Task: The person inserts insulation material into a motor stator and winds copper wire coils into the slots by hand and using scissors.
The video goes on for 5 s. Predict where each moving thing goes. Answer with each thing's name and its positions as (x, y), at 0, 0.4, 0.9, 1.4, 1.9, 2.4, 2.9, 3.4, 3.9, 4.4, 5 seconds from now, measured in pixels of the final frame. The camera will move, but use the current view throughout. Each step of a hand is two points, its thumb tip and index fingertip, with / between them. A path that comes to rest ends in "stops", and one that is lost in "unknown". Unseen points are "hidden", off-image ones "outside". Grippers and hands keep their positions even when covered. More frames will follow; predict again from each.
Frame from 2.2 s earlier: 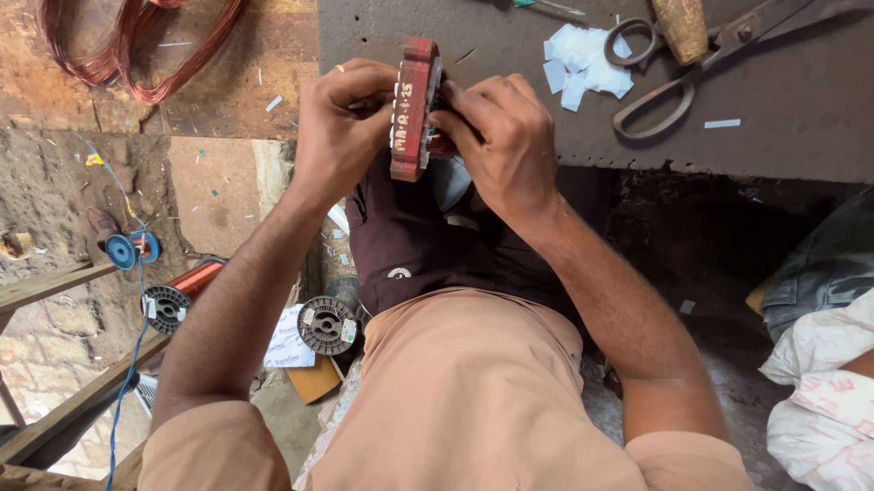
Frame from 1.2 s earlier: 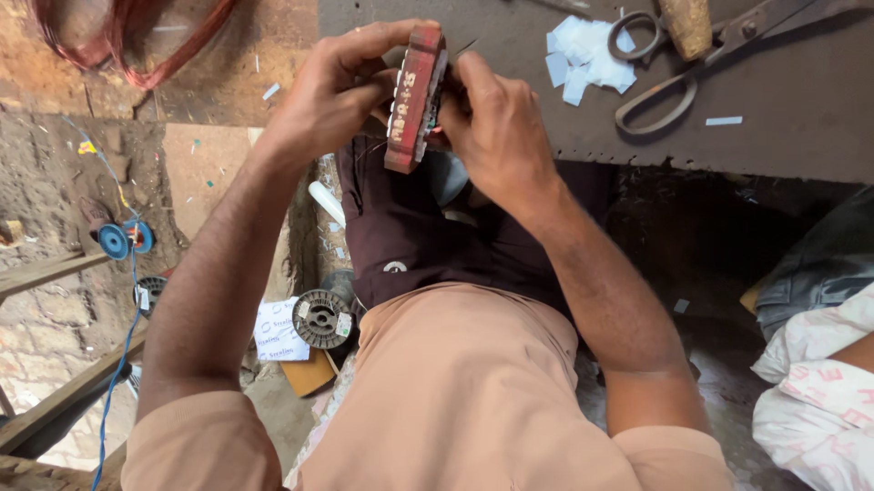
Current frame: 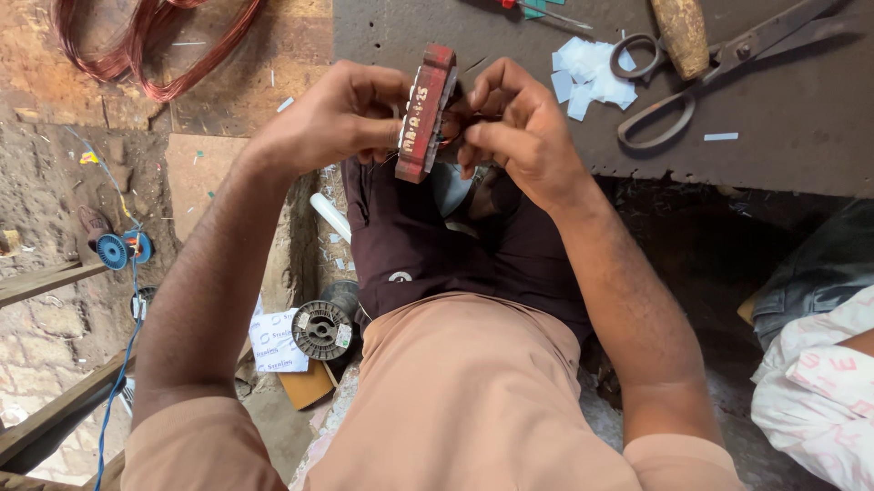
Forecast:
red motor stator: (426, 112) (424, 112) (426, 110) (426, 116) (427, 115) (430, 120) (434, 118) (445, 120) stops
small white insulation piece: (561, 86) (561, 86) (561, 86) (561, 86) (561, 86) (561, 86) (565, 87) (517, 188) (488, 236) (467, 118) (466, 108)
left hand: (416, 132)/(428, 118) (421, 106)/(427, 85) (418, 111)/(428, 86) (414, 103)/(420, 89) (419, 85)/(430, 61) (443, 101)/(457, 58) (435, 97)/(447, 37) (440, 206)/(431, 208) (479, 237)/(482, 222) (384, 80)/(384, 67) (431, 97)/(446, 48)
right hand: (472, 133)/(479, 105) (464, 120)/(460, 103) (463, 99)/(467, 85) (446, 123)/(456, 93) (449, 121)/(468, 88) (464, 118)/(476, 106) (566, 103)/(572, 88) (528, 193)/(534, 184) (494, 240)/(503, 227) (482, 127)/(487, 114) (470, 116)/(476, 111)

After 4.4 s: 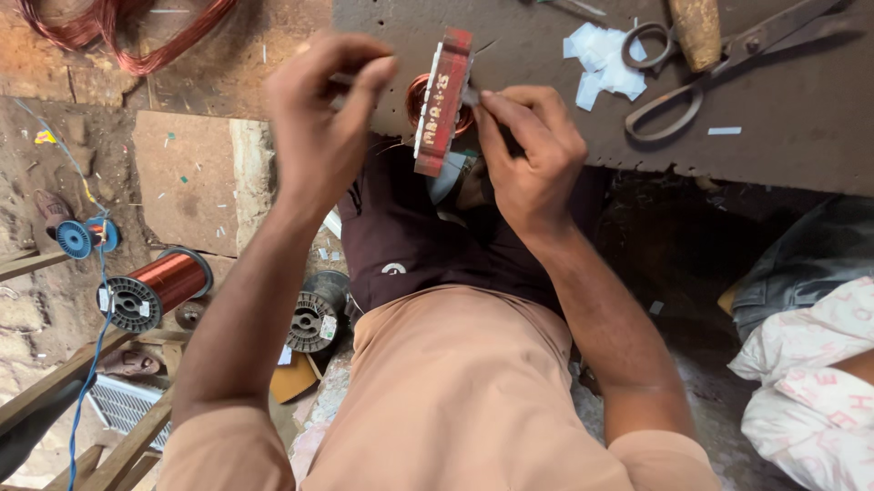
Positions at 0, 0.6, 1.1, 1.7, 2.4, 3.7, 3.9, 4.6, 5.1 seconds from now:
red motor stator: (444, 102) (445, 99) (439, 97) (433, 101) (429, 94) (461, 79) (462, 82) (444, 119) (458, 95)
left hand: (381, 55)/(382, 40) (429, 76)/(447, 23) (423, 81)/(440, 18) (437, 85)/(448, 37) (405, 81)/(439, 18) (466, 45)/(472, 58) (463, 50)/(470, 66) (468, 68)/(447, 34) (465, 99)/(471, 59)
right hand: (482, 108)/(488, 94) (469, 97)/(477, 91) (462, 90)/(471, 81) (464, 101)/(469, 98) (456, 70)/(474, 63) (403, 161)/(419, 139) (414, 155)/(425, 132) (432, 182)/(450, 151) (476, 171)/(472, 161)

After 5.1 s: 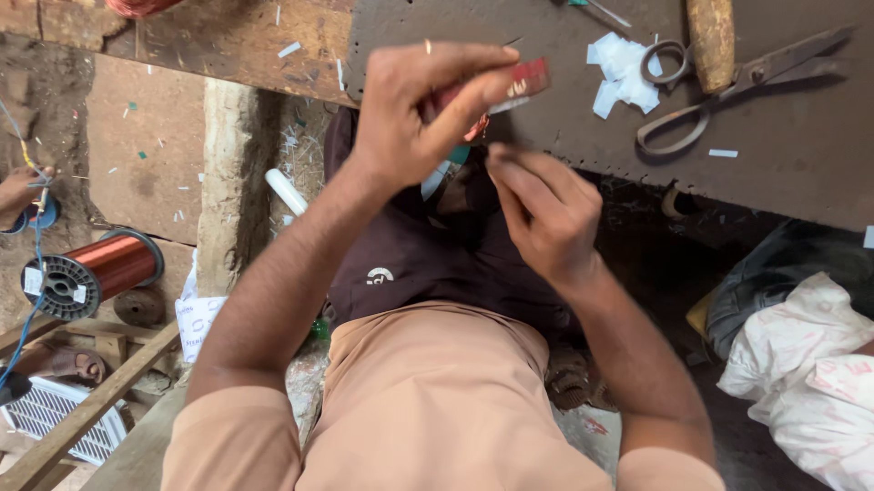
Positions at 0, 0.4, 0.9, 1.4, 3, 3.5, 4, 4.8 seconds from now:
red motor stator: (489, 90) (509, 90) (533, 71) (527, 67) (529, 58) (495, 90) (504, 62) (509, 74)
left hand: (499, 93)/(505, 56) (525, 82)/(536, 69) (567, 56)/(544, 57) (551, 28)/(543, 31) (549, 5)/(549, 18) (528, 16)/outside (480, 150)/(476, 99) (471, 164)/(446, 65)
right hand: (493, 168)/(493, 157) (474, 151)/(461, 139) (440, 127)/(476, 105) (444, 123)/(452, 118) (472, 131)/(486, 119) (471, 153)/(494, 120) (479, 146)/(506, 120) (518, 164)/(548, 102)

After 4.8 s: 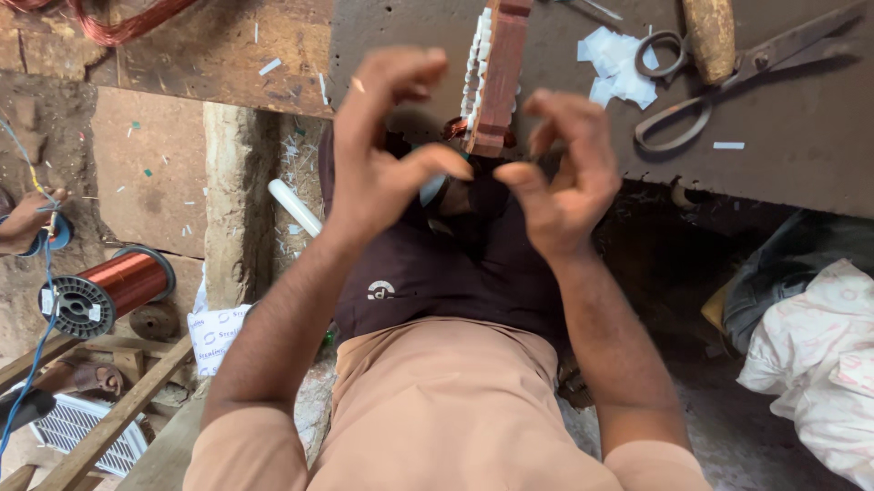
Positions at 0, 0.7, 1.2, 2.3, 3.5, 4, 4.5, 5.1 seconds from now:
red motor stator: (497, 76) (503, 71) (497, 85) (489, 86) (475, 86) stops
left hand: (461, 171)/(431, 69) (466, 168)/(459, 116) (476, 115)/(476, 97) (443, 29)/(442, 68) (416, 78)/(408, 69) unknown
right hand: (510, 169)/(539, 103) (524, 146)/(531, 117) (537, 94)/(525, 84) (517, 144)/(530, 105) (502, 131)/(506, 109) (497, 125)/(506, 105) (521, 130)/(530, 109) (503, 254)/(490, 232)

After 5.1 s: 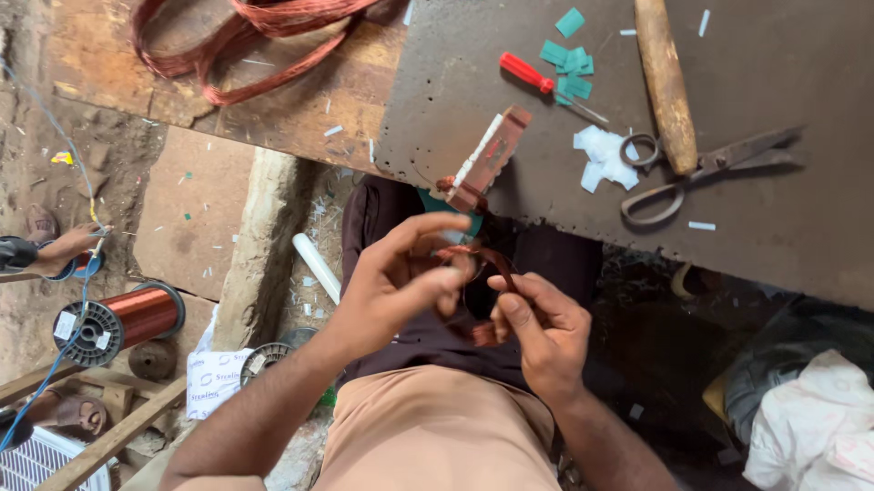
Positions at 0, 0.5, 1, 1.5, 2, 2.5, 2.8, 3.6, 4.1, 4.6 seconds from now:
red motor stator: (489, 158) (489, 158) (489, 158) (489, 158) (489, 158) (489, 158) (489, 158) (488, 161) (476, 167) (473, 173)
small copper wire coil: (478, 293) (509, 311) (501, 304) (502, 321) (515, 275) (511, 266) (500, 275) (567, 269) (514, 177) (498, 168)
left hand: (447, 266)/(462, 241) (392, 190)/(419, 189) (477, 285)/(475, 296) (415, 285)/(414, 297) (436, 234)/(432, 271) (463, 224)/(464, 260) (463, 230)/(472, 261) (462, 167)/(447, 129) (452, 162)/(453, 157) (449, 158)/(446, 154)
right hand: (505, 299)/(495, 280) (550, 302)/(535, 288) (521, 319)/(519, 302) (605, 353)/(584, 350) (615, 292)/(590, 305) (531, 296)/(536, 279) (490, 308)/(498, 293) (545, 286)/(554, 281) (476, 198)/(491, 193) (481, 203)/(490, 193)

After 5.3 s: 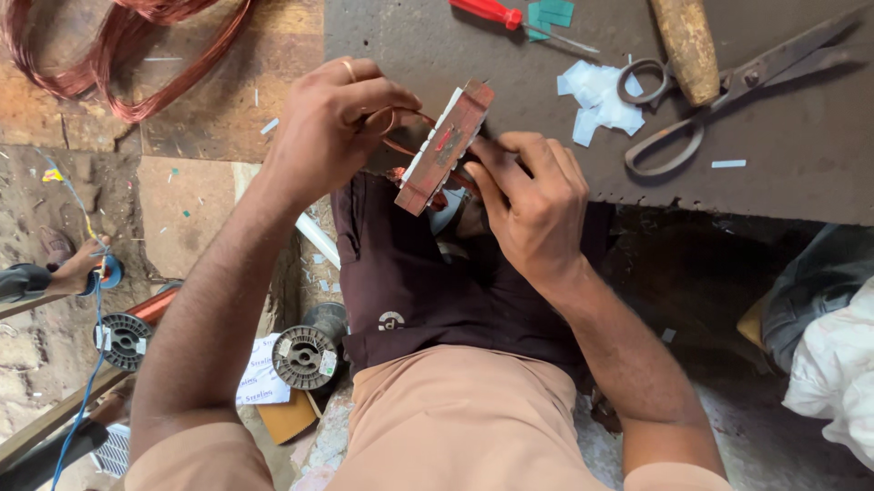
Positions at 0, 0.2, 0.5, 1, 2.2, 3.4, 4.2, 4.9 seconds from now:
red motor stator: (444, 147) (445, 146) (441, 151) (441, 150) (434, 116) (450, 147) (448, 148) (443, 148)
small copper wire coil: (457, 161) (458, 163) (458, 165) (461, 170) (478, 182) (454, 170) (461, 174) (487, 179)
left hand: (404, 117)/(415, 99) (410, 140)/(429, 111) (409, 148)/(433, 114) (416, 120)/(436, 108) (469, 181)/(463, 135) (422, 119)/(428, 98) (424, 121)/(432, 106) (413, 107)/(419, 96)
right hand: (478, 167)/(478, 144) (477, 163)/(475, 143) (476, 162)/(479, 143) (480, 166)/(479, 156) (551, 124)/(569, 92) (471, 159)/(481, 145) (481, 169)/(472, 143) (576, 10)/outside

